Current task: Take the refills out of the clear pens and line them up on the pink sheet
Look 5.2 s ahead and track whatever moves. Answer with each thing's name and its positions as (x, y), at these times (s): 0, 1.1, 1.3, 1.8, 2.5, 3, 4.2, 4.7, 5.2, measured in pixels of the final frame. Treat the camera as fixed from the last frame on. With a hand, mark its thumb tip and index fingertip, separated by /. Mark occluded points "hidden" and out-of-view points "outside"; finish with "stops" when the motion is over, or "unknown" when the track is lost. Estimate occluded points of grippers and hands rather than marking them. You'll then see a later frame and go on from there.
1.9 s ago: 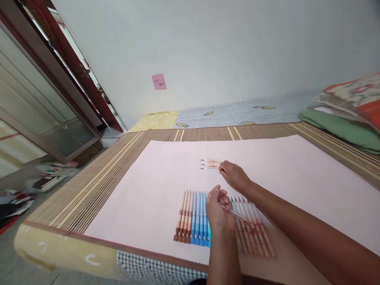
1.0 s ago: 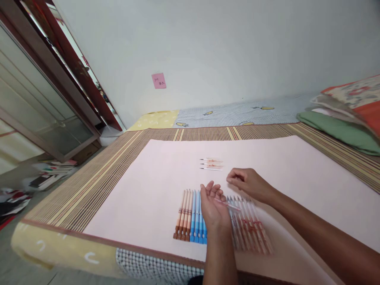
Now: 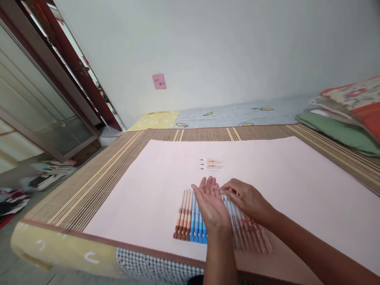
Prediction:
clear pen barrel with pink print: (227, 190) (214, 170) stops
left hand: (191, 185)/(204, 178) (196, 188)/(204, 184) (196, 188)/(204, 184) (197, 187)/(206, 183) (199, 187)/(207, 183) (200, 187)/(208, 183) (203, 187)/(211, 183) stops
right hand: (226, 188)/(224, 192) (219, 171)/(217, 172) (217, 171)/(217, 172) (216, 170)/(216, 171) (232, 171)/(227, 170) (223, 174)/(225, 172) (223, 174)/(224, 172) (223, 174)/(224, 172) (219, 171)/(219, 171)

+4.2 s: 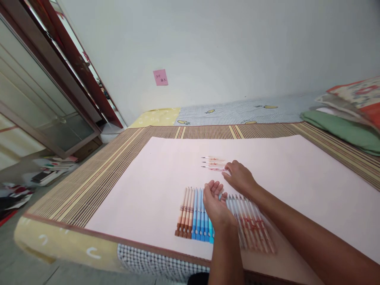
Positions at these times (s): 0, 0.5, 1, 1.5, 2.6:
clear pen barrel with pink print: (218, 169) (218, 170) (217, 169) (217, 169) (225, 174)
left hand: (205, 185)/(213, 181) (205, 185)/(213, 181) (206, 185)/(213, 181) (206, 185)/(214, 182) (217, 209)/(220, 204)
right hand: (225, 172)/(226, 170) (225, 172)/(226, 170) (221, 169)/(221, 169) (222, 168)/(222, 169) outside

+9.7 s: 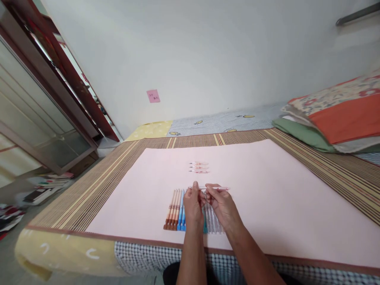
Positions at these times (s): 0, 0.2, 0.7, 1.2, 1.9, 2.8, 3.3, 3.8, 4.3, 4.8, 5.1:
clear pen barrel with pink print: (213, 188) (214, 187) (210, 188) (217, 184) (216, 189) (229, 181) (211, 194) (201, 181) (200, 181) (202, 179) (201, 177)
white pen refill with dark tip: hidden hidden (197, 187) (190, 187) (198, 186) (211, 179) (194, 192) (198, 194) (199, 195) (196, 195) (195, 195)
left hand: (197, 181)/(200, 191) (203, 184)/(203, 190) (194, 181)/(194, 188) (185, 182)/(188, 188) (199, 180)/(198, 187) (190, 183)/(193, 183) (188, 185)/(188, 183) (194, 183)/(194, 183) (196, 185)/(194, 187) (193, 186)/(192, 182) (191, 186)/(190, 184)
right hand: (207, 186)/(207, 190) (208, 186)/(208, 190) (218, 180)/(207, 186) (218, 183)/(214, 181) (208, 188)/(208, 190) (223, 182)/(223, 184) (204, 194)/(209, 198) (200, 182)/(199, 184) (204, 179)/(204, 182) stops

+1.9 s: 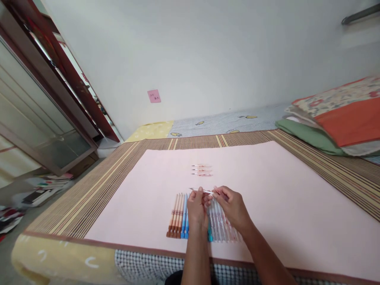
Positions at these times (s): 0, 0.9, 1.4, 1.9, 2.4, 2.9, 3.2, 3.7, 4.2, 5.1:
clear pen barrel with pink print: (221, 194) (235, 186) (216, 199) (205, 185) (204, 185) (205, 182) (204, 180) stops
white pen refill with dark tip: (202, 191) (215, 183) (198, 197) (202, 199) (204, 200) (200, 200) stops
left hand: (204, 185)/(202, 192) (194, 187)/(196, 187) (191, 188)/(192, 187) (198, 187)/(198, 187) (199, 189)/(198, 191) (196, 190)/(196, 186) stops
right hand: (213, 193)/(213, 195) (228, 186)/(228, 188) (209, 199)/(214, 204) (204, 186)/(204, 189) (208, 183)/(208, 186) (209, 182)/(209, 185) (207, 180)/(208, 182) (207, 177)/(209, 179) (209, 178)/(209, 179) (211, 177)/(210, 179)

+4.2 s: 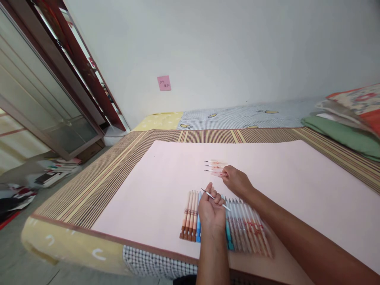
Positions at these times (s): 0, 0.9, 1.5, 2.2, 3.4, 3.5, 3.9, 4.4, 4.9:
white pen refill with dark tip: (216, 199) (216, 200) (214, 197) (219, 181) (216, 177) stops
left hand: (211, 189)/(211, 184) (211, 189)/(211, 184) (209, 188)/(209, 183) (192, 188)/(192, 183) (196, 187)/(199, 182) stops
right hand: (224, 175)/(224, 177) (226, 175)/(225, 176) (222, 186)/(229, 190) (231, 184)/(234, 188) (226, 177)/(228, 179) (226, 177)/(228, 179) (228, 177)/(229, 180) (230, 177)/(228, 176) (224, 179)/(223, 182)

